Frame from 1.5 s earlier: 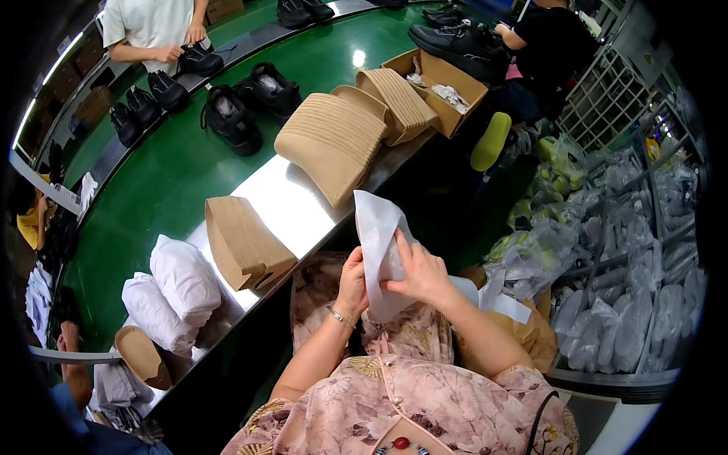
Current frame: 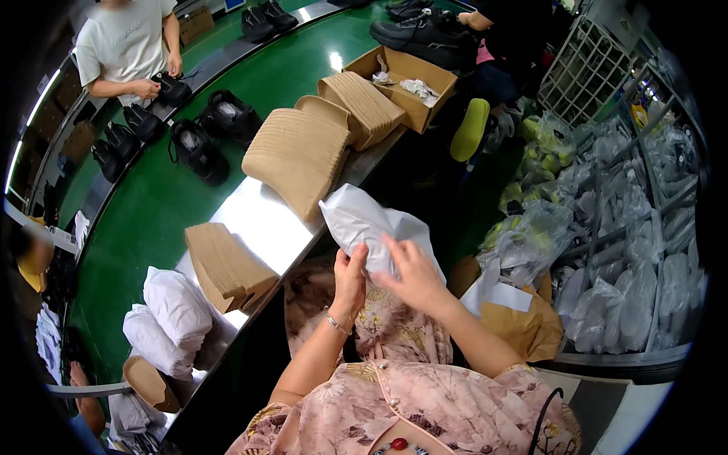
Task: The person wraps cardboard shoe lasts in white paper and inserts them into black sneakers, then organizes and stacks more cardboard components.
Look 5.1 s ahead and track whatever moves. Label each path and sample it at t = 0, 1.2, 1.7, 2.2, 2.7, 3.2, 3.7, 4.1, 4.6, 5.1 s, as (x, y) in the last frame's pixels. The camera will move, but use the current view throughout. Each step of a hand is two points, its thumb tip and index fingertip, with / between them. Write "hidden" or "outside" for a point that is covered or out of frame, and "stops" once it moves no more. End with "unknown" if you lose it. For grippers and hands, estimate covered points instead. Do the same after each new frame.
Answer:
shoe last wrapped in white paper: (366, 230) (365, 237) (333, 224) (334, 229) (313, 220) (310, 232) (310, 236) (295, 245) (297, 246) (266, 300)
left hand: (361, 246)/(361, 239) (339, 270)/(377, 236) (325, 237)/(357, 218) (296, 233)/(365, 209) (303, 249)/(352, 212) (302, 260)/(352, 217) (320, 267)/(336, 228) (302, 274)/(333, 233) (318, 269)/(340, 235) (222, 267)/(238, 254)
right hand: (379, 274)/(389, 236) (406, 227)/(391, 220) (396, 267)/(387, 218) (384, 266)/(393, 232) (368, 250)/(372, 229) (386, 223)/(364, 219) (377, 236)/(359, 235) (371, 229)/(335, 232) (336, 287)/(376, 227) (328, 316)/(343, 276)

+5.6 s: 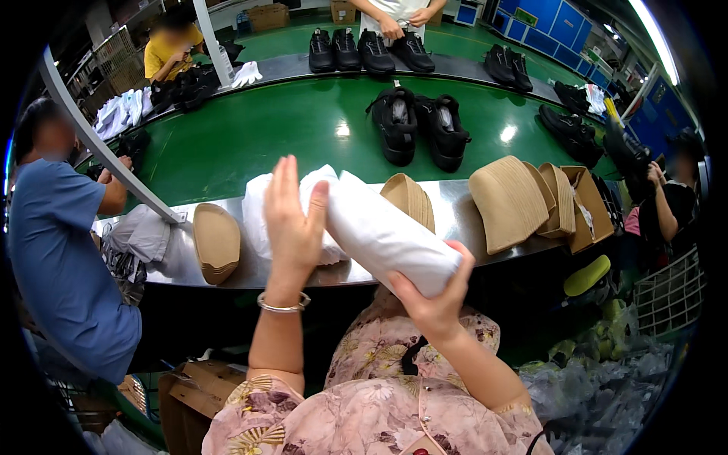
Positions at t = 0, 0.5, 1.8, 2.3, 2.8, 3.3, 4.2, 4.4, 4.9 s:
shoe last wrapped in white paper: (387, 237) (326, 203) (322, 212) stops
brown cardboard shoe last: hidden hidden (203, 233) (203, 233) (211, 229) (202, 235) (212, 237) (211, 233) (200, 189)
small stack of cardboard lasts: (217, 242) (217, 242) (217, 242) (222, 236) (222, 239) (215, 244) (225, 247) (223, 246) (198, 227)
left hand: (325, 186)/(312, 170) (287, 191)/(269, 175) (176, 215)/(168, 206) (222, 252)/(208, 242) (204, 260)/(198, 249) (209, 263)/(200, 251) (215, 258)/(205, 245) (211, 259)/(203, 247) (194, 238)/(178, 228)
right hand: (391, 279)/(439, 242) (320, 233)/(368, 209) (275, 267)/(284, 242) (218, 235)/(219, 239) (207, 238)/(212, 249) (206, 241)/(213, 248) (217, 245)/(223, 248) (216, 248)/(222, 251) (250, 182)/(238, 178)

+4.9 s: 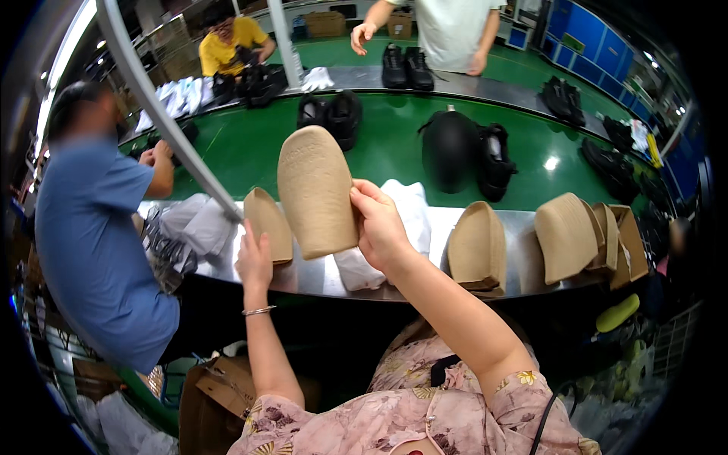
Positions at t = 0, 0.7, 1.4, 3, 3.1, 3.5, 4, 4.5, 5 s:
brown cardboard shoe last: (317, 191) (580, 316) (580, 365) (579, 311) (578, 311) (574, 311) (568, 312) (573, 324) (555, 340)
white wrapping paper sheet: hidden hidden (498, 430) (561, 350) (561, 349) (552, 349) (546, 350) (549, 351) (540, 364)
small stack of cardboard lasts: (267, 224) (238, 225) stops
left hand: (262, 235)/(244, 222) (511, 289)/(518, 290) (543, 334)/(543, 339) (549, 318)/(554, 318) (550, 320)/(555, 317) (545, 321)/(551, 320) (539, 323)/(545, 322) (544, 330)/(550, 330) (543, 334)/(545, 333)
right hand: (350, 190)/(336, 184) (538, 308)/(532, 300) (515, 418)/(510, 421) (558, 333)/(580, 316) (558, 332)/(581, 313) (551, 327)/(579, 295) (550, 331)/(573, 300) (549, 338)/(581, 303) (533, 357)/(568, 317)

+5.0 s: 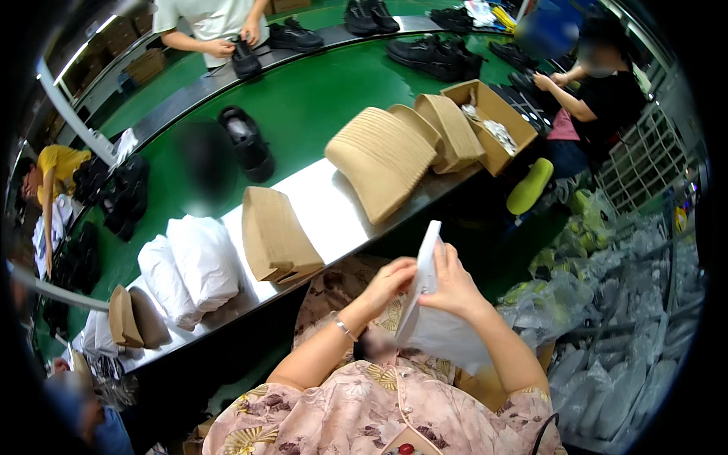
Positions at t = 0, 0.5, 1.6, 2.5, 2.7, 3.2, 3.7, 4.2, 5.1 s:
brown cardboard shoe last: (423, 279) (426, 268) (433, 242) (424, 239) (422, 226) (397, 213) (357, 205) (182, 270) (127, 302)
white wrapping paper sheet: (432, 303) (455, 295) (434, 252) (429, 250) (424, 229) (397, 213) (357, 205) (182, 270) (127, 302)
left hand: (413, 272)/(421, 266) (425, 253)/(425, 229) (408, 261)/(425, 249) (398, 233)/(420, 232) (393, 223)/(413, 219) (358, 219)/(412, 210) (346, 248)/(371, 210) (195, 306)/(237, 242) (125, 239)/(135, 235)
right hand: (420, 299)/(437, 239) (419, 301)/(424, 249) (461, 254)/(447, 245) (458, 261)/(445, 236) (430, 288)/(448, 245) (433, 263)/(432, 257) (450, 253)/(404, 228) (283, 249)/(279, 228) (177, 332)/(182, 275)

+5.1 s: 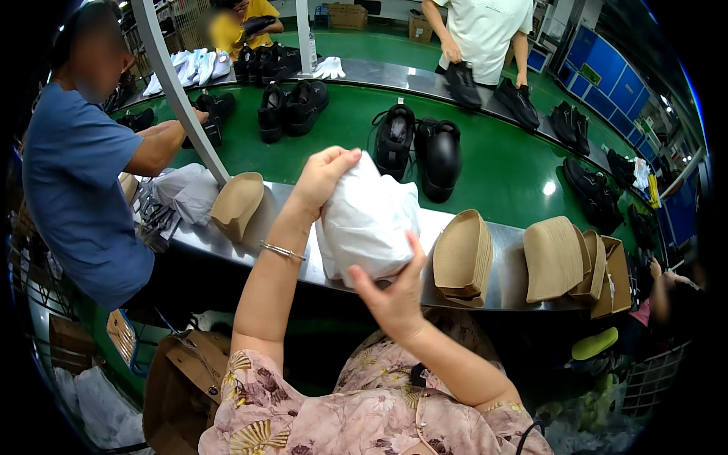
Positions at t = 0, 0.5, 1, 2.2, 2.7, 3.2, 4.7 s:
shoe last wrapped in white paper: (406, 210) (406, 210) (405, 205) (352, 223) stops
brown cardboard shoe last: (364, 220) (338, 227) (325, 222) (300, 206) stops
white wrapping paper sheet: (364, 220) (338, 227) (325, 222) (300, 206) stops
brown cardboard shoe last: hidden hidden hidden hidden (576, 254) (576, 254) (544, 275)
short stack of cardboard lasts: (462, 258) (462, 258) (462, 258) (469, 260) (429, 242) (441, 243) (441, 243)
tall stack of cardboard lasts: (553, 257) (553, 257) (553, 257) (553, 257) (535, 258) (541, 252) (498, 245)
few nested cardboard lasts: (582, 256) (582, 256) (582, 256) (582, 256) (582, 256) (571, 255) (545, 281)
left hand: (355, 155)/(359, 159) (342, 184)/(344, 177) (326, 181)/(333, 180) (484, 277)/(491, 240) (430, 252)/(434, 224) (554, 283)/(561, 254) (558, 264)/(556, 270)
right hand: (352, 275)/(406, 235) (321, 275)/(355, 239) (362, 234)/(402, 194) (572, 260)/(585, 250) (539, 261)/(555, 255) (592, 244)/(603, 220) (556, 284)/(560, 285)

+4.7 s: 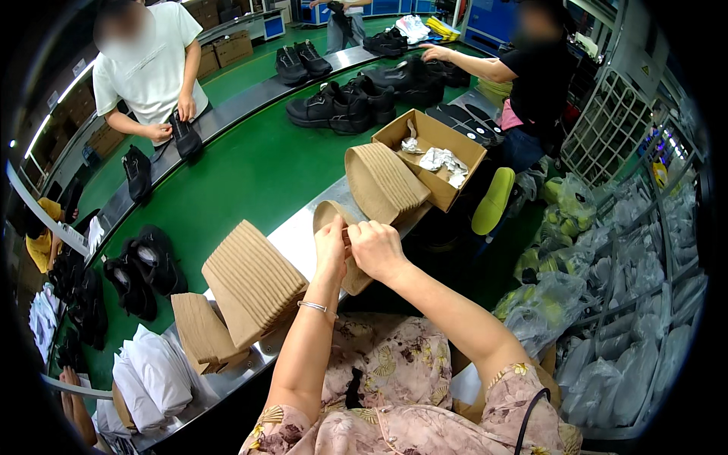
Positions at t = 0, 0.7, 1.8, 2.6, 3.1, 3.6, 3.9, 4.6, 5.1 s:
brown cardboard shoe last: (340, 241) (346, 251) (350, 249) (411, 338) (424, 334) (434, 331) (425, 336) (389, 320) (382, 303)
white wrapping paper sheet: hidden hidden (511, 359) (511, 359) (515, 359) (543, 340) (552, 359) (482, 338) (410, 360)
few nested cardboard lasts: (344, 248) (351, 256) (359, 224) stops
left hand: (343, 218)/(349, 223) (344, 226)/(349, 236) (310, 245)/(321, 242) (398, 320)/(404, 325) (417, 314)/(420, 319) (429, 316)/(430, 321) (422, 318)/(421, 324) (401, 315)/(407, 302) (383, 303)/(396, 292)
right hand: (354, 242)/(358, 239) (357, 234)/(354, 223) (386, 260)/(397, 226) (483, 354)/(485, 359) (483, 364)/(483, 361) (495, 351)/(496, 345) (548, 376)/(550, 371) (414, 348)/(417, 331) (383, 318)/(414, 262)

